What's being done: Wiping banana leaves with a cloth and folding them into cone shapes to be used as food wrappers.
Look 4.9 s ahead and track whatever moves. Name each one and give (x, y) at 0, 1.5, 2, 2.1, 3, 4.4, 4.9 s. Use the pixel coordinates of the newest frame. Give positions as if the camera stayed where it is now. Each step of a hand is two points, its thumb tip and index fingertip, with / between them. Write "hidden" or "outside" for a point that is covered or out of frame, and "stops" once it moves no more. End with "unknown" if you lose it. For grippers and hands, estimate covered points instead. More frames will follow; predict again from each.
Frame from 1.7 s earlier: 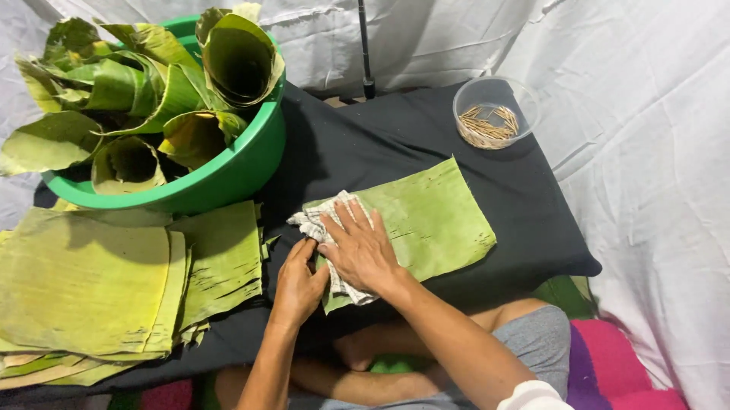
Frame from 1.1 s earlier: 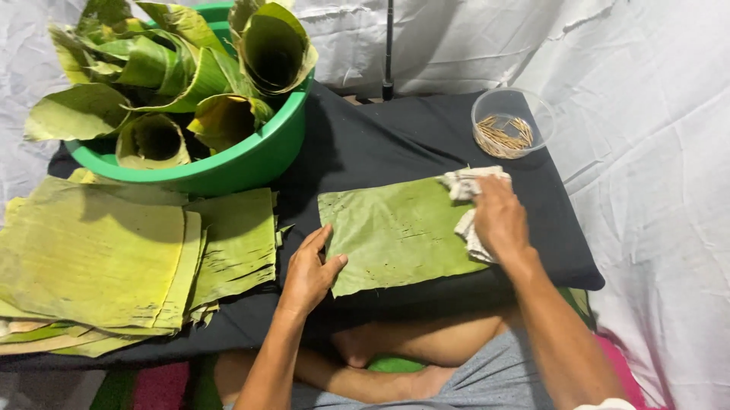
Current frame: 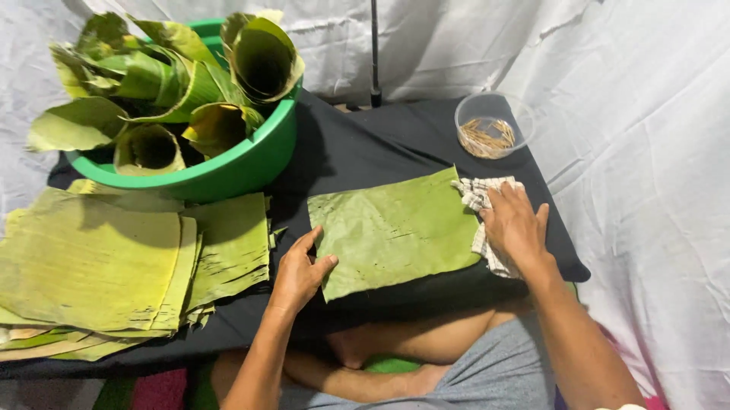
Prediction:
green banana leaf piece: (394, 233) (394, 233) (394, 233) (394, 233) (394, 233) (390, 231) (388, 216)
white checkered cloth: (488, 216) (505, 225) (338, 232) (329, 237) (409, 201) (511, 221) (511, 221)
left hand: (335, 261)/(319, 226) (322, 288)/(332, 285) (321, 291)/(329, 283) (321, 290)/(328, 283) (322, 290)/(330, 283) (338, 233)/(338, 214) (315, 205)/(315, 180)
right hand: (485, 212)/(491, 189) (514, 237)/(516, 206) (357, 243)/(350, 220) (324, 256)/(320, 227) (422, 206)/(422, 181) (442, 182)/(445, 171) (452, 165)/(449, 157)

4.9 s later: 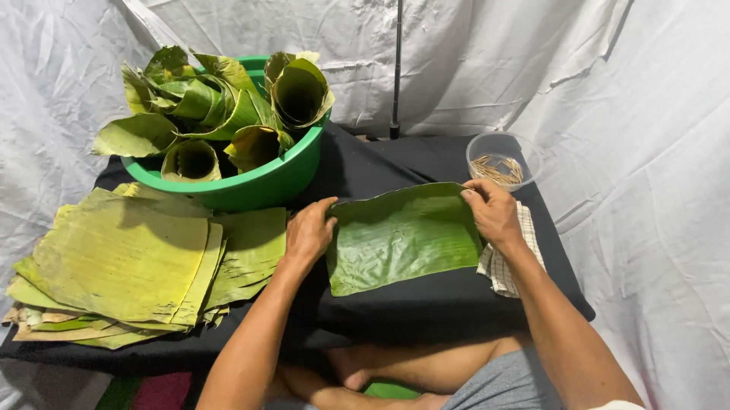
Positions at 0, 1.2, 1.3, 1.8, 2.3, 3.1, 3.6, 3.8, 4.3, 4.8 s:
green banana leaf piece: (403, 237) (397, 245) (399, 248) (402, 252) (402, 252) (402, 252) (402, 252) (402, 252) (402, 252) (414, 249)
white checkered cloth: (513, 253) (513, 253) (513, 253) (509, 247) (515, 226) (437, 231) (491, 228) (410, 240) (502, 234) (519, 241)
left hand: (334, 222)/(336, 200) (361, 243)/(365, 221) (348, 232)/(350, 213) (333, 244)/(318, 203) (334, 256)/(323, 215) (342, 258)/(331, 221) (342, 261)/(333, 222) (344, 259)/(337, 220) (338, 254)/(332, 215) (347, 249)/(331, 210)
right hand: (466, 194)/(463, 187) (453, 220)/(453, 193) (462, 221)/(457, 204) (477, 227)/(491, 206) (519, 219)/(527, 202) (426, 233)/(434, 212) (500, 218)/(498, 203) (415, 233)/(408, 221) (505, 231)/(505, 213) (481, 224)/(475, 223)

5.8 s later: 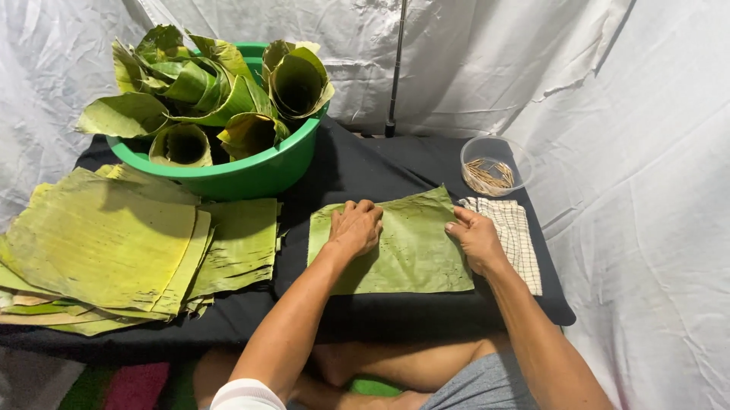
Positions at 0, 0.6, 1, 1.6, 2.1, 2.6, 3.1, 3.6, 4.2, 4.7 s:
green banana leaf piece: (396, 245) (382, 254) (383, 256) (389, 257) (392, 257) (398, 265) (402, 264) (406, 273) (402, 265) (406, 213)
left hand: (379, 225)/(379, 217) (366, 220)/(373, 212) (369, 213)/(368, 202) (373, 223)/(380, 216) (373, 226)/(373, 215) (377, 225)/(381, 224) (374, 221)/(376, 221) (372, 256)/(371, 241) (367, 258)/(375, 241) (382, 229)/(375, 206)
right hand: (445, 228)/(447, 207) (433, 250)/(411, 246) (418, 265)/(405, 257) (458, 274)/(456, 240) (453, 249)/(445, 248) (470, 264)/(479, 226) (453, 252)/(449, 237) (444, 275)/(440, 264) (482, 254)/(485, 233) (484, 256)/(440, 254)

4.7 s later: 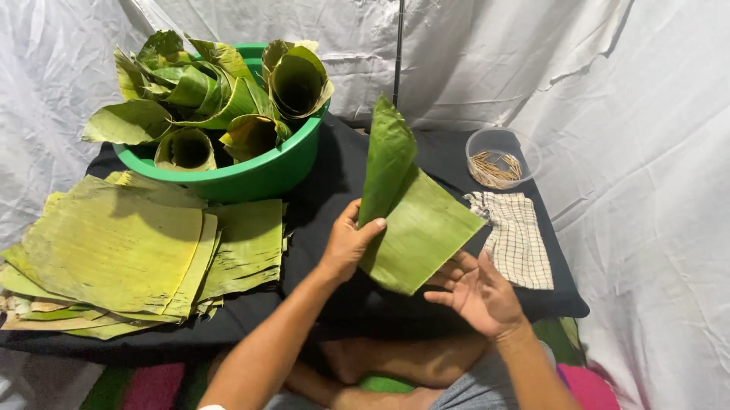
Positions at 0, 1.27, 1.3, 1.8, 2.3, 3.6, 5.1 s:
green banana leaf piece: (407, 207) (418, 225) (417, 228) (390, 243) (374, 242) (374, 237) (394, 252)
left hand: (383, 224)/(377, 201) (415, 247)/(386, 207) (411, 243)/(377, 202) (390, 227)/(367, 180) (368, 222)/(337, 190) (381, 254)/(357, 196) (379, 247)/(346, 219)
right hand: (487, 248)/(443, 248) (452, 242)/(423, 235) (449, 245)/(419, 239) (406, 243)/(407, 233) (381, 283)/(390, 239) (405, 258)/(401, 246) (395, 262)/(388, 263)

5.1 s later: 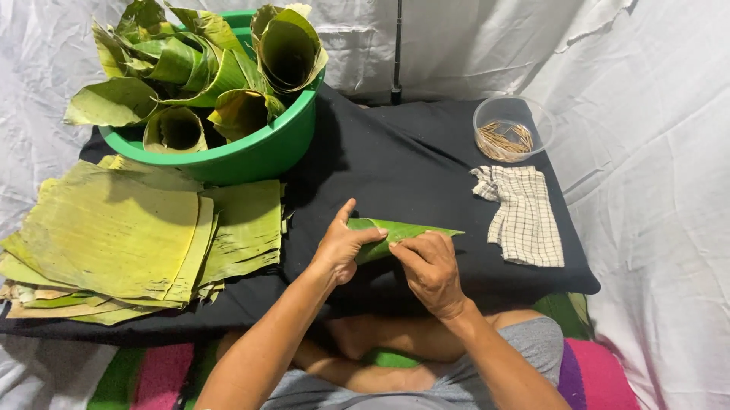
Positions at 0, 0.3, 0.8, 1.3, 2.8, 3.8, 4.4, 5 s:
green banana leaf piece: (397, 235) (394, 236) (382, 241) (383, 237) (420, 217) (449, 195) (441, 211) (415, 210)
left hand: (382, 229)/(348, 201) (380, 226)/(350, 199) (379, 231)/(357, 212) (388, 249)/(372, 195) (412, 222)/(383, 179) (434, 197)/(421, 159) (431, 214)/(430, 192) (412, 219)/(384, 170)
right hand: (397, 246)/(389, 247) (394, 252)/(387, 251) (398, 246)/(388, 241) (400, 251)/(396, 235) (412, 234)/(405, 236) (503, 144)/(496, 137) (508, 137)/(508, 138) (471, 201)/(462, 193)

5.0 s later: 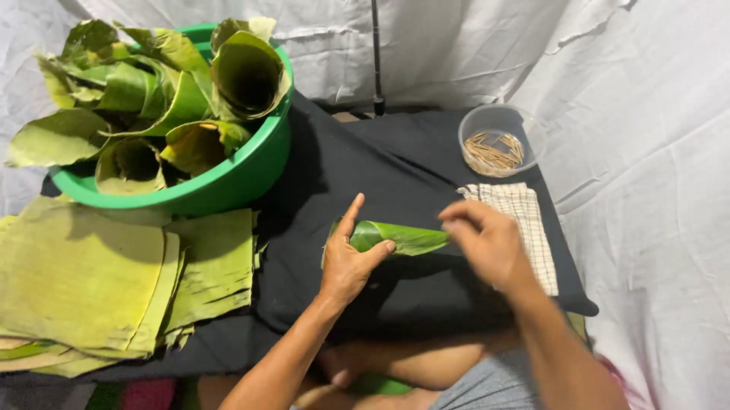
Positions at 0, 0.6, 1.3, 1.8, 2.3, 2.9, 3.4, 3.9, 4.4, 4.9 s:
green banana leaf piece: (394, 238) (371, 265) (369, 272) (373, 274) (375, 280) (349, 281) (373, 225) (377, 244) (377, 257) (383, 299)
wooden toothpick: hidden (386, 275) (382, 288) (383, 288) (379, 295) (353, 300) (383, 262) (370, 278) (356, 296) (350, 320)
left hand: (391, 248)/(359, 195) (373, 277)/(334, 229) (370, 289)/(334, 243) (366, 283)/(335, 246) (361, 293)/(346, 255) (349, 302)/(351, 238) (359, 279)/(326, 231) (368, 298)/(371, 252) (355, 319)/(367, 267) (349, 340)/(371, 301)
right hand: (452, 228)/(443, 219) (393, 282)/(390, 276) (390, 288)/(383, 286) (388, 292)/(397, 294) (388, 300)/(401, 305) (386, 316)/(383, 272) (395, 291)/(400, 260) (390, 294)/(388, 255) (402, 274)/(395, 247) (402, 267)/(392, 261)

